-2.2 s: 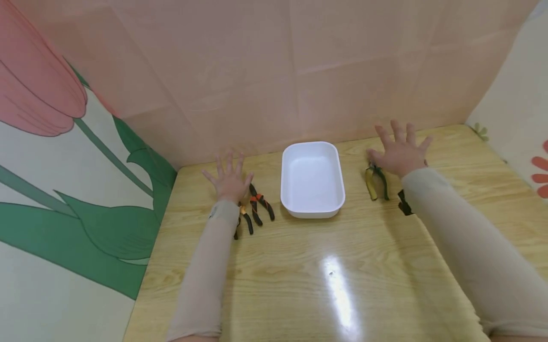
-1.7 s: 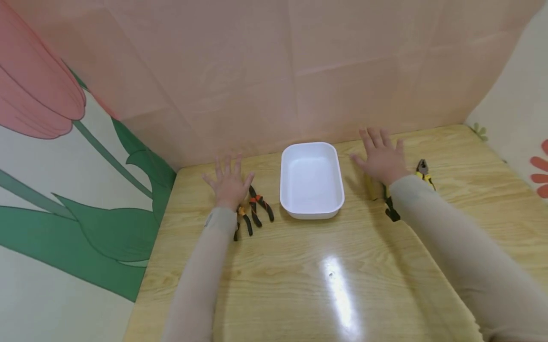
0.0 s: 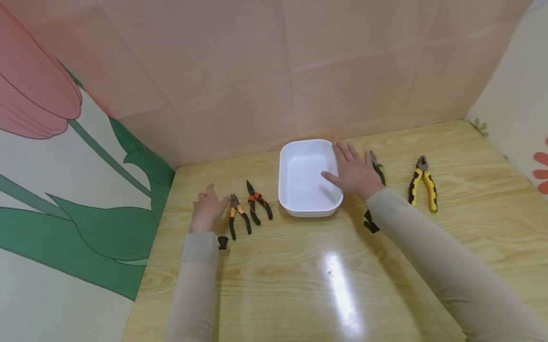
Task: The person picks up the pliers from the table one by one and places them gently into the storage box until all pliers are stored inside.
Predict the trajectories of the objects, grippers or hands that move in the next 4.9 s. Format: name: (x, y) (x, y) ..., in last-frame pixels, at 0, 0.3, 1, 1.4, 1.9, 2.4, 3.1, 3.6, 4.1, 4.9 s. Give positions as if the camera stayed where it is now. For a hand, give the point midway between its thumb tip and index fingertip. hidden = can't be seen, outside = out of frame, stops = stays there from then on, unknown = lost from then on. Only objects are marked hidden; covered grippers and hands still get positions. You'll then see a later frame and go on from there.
left hand: (230, 190) (233, 198) (240, 209) (241, 215) (241, 216) (242, 219) (245, 221) (243, 223) (246, 220) (245, 214)

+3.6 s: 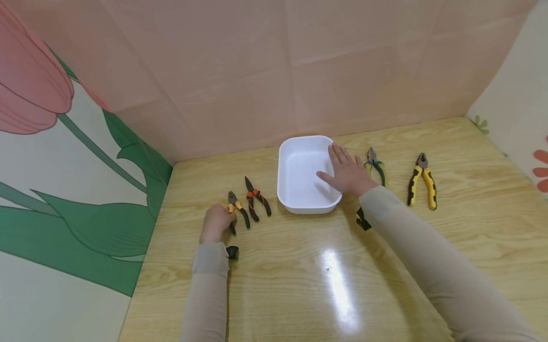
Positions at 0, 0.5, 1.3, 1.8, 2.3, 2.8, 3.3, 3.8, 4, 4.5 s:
black and light-orange combination pliers: (235, 208) (235, 207) (234, 207) (234, 208) (234, 207) (237, 202) (242, 199) (249, 194) (249, 192) (255, 188)
left hand: (240, 220) (244, 217) (243, 211) (242, 212) (243, 210) (245, 205) (250, 202) (257, 198) (258, 196) (264, 191)

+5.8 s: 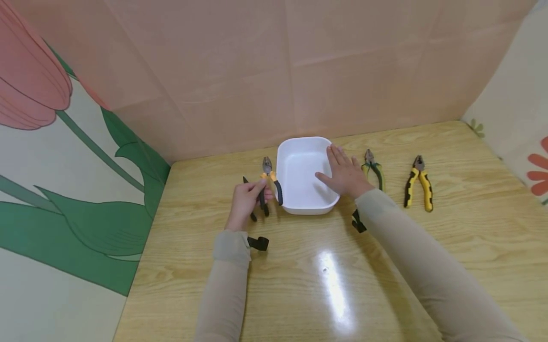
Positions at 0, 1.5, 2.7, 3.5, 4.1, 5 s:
black and light-orange combination pliers: (269, 180) (289, 171) (294, 177) (296, 181) stops
left hand: (278, 184) (298, 175) (301, 182) (301, 185) (303, 185) (306, 188)

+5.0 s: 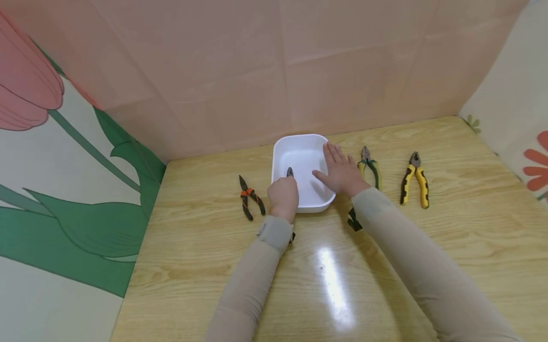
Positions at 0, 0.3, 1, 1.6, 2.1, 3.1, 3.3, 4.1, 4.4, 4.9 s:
left hand: (302, 186) (301, 187) (304, 184) (301, 183) (302, 179) (302, 176) (300, 176) (276, 174) (267, 178) (257, 183)

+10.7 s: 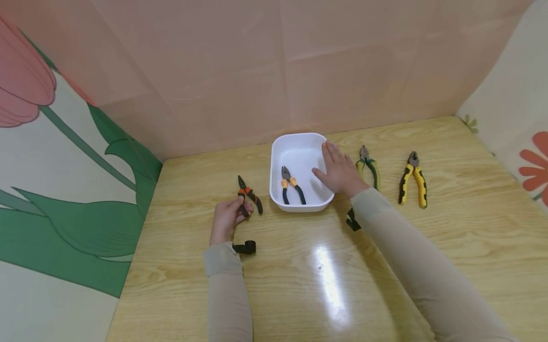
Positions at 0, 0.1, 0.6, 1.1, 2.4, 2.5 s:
black and red needle-nose pliers: (246, 194) (246, 194) (245, 191) (244, 188) (252, 180) (253, 179)
left hand: (255, 199) (255, 199) (254, 198) (254, 195) (262, 188) (263, 187)

